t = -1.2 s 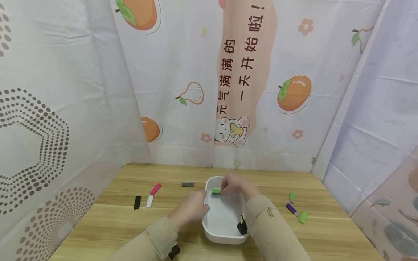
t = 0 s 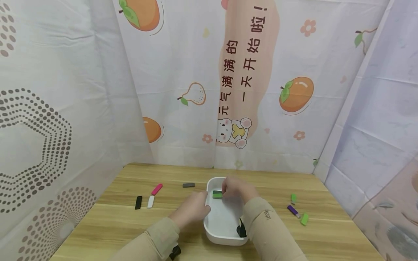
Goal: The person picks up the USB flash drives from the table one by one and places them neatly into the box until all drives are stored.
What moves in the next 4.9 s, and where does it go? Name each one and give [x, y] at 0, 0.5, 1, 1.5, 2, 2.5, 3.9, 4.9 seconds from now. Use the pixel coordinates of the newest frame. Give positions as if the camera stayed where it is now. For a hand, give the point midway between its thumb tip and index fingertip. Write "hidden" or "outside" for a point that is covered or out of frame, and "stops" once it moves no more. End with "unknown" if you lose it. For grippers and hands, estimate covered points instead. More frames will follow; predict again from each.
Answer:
right hand: [224, 198] [223, 199] [222, 199] [222, 197] [221, 189] [223, 183] [244, 179] [263, 180]

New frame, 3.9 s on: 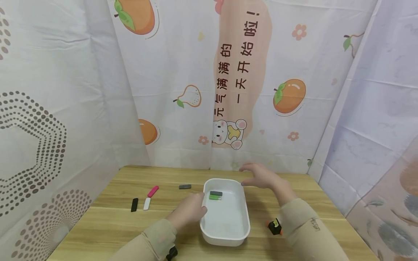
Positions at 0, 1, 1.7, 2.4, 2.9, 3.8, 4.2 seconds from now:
right hand: [240, 179] [258, 181] [270, 187] [282, 193] [289, 199] [292, 210] [293, 214]

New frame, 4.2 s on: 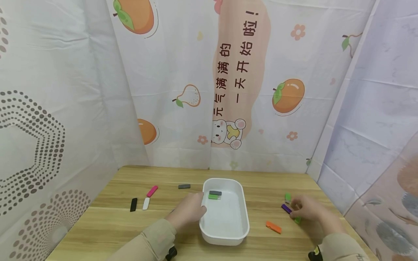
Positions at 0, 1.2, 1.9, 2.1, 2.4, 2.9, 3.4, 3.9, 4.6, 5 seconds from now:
purple USB flash drive: [287, 210] [288, 209] [288, 208] [288, 209] [288, 208] [286, 204] [283, 200] [280, 197] [272, 187] [266, 184]
right hand: [292, 213] [293, 215] [294, 215] [294, 216] [294, 216] [292, 212] [288, 208] [285, 203] [276, 194] [270, 190]

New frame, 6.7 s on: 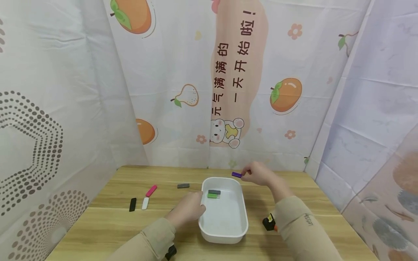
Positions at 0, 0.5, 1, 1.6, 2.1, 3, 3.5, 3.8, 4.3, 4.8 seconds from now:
purple USB flash drive: [238, 175] [231, 174] [224, 175] [219, 181] [216, 189] [212, 197] stops
right hand: [241, 179] [234, 179] [227, 180] [221, 186] [218, 192] [216, 199] [216, 199] [217, 199] [217, 199] [217, 195]

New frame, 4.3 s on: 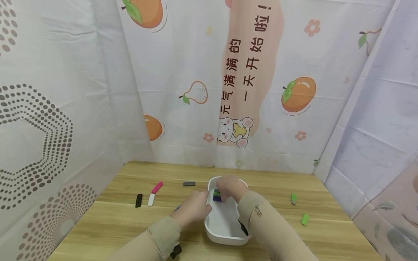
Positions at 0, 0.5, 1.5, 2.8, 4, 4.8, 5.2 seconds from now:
right hand: [223, 199] [223, 196] [235, 175] [260, 182] [277, 206] [281, 223] [282, 229]

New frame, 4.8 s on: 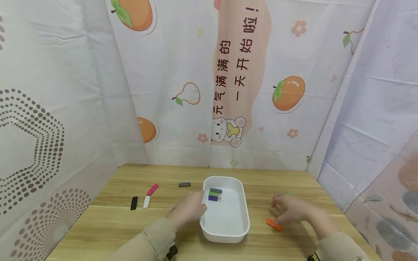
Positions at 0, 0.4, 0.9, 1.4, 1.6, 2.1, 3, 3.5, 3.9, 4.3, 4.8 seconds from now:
orange USB flash drive: [274, 225] [274, 225] [274, 224] [274, 225] [274, 225] [275, 225] [273, 223] [272, 220] [271, 217] [270, 211] [268, 201]
right hand: [275, 219] [276, 225] [277, 229] [279, 228] [280, 228] [281, 229] [280, 228] [278, 226] [277, 222] [275, 215] [273, 206]

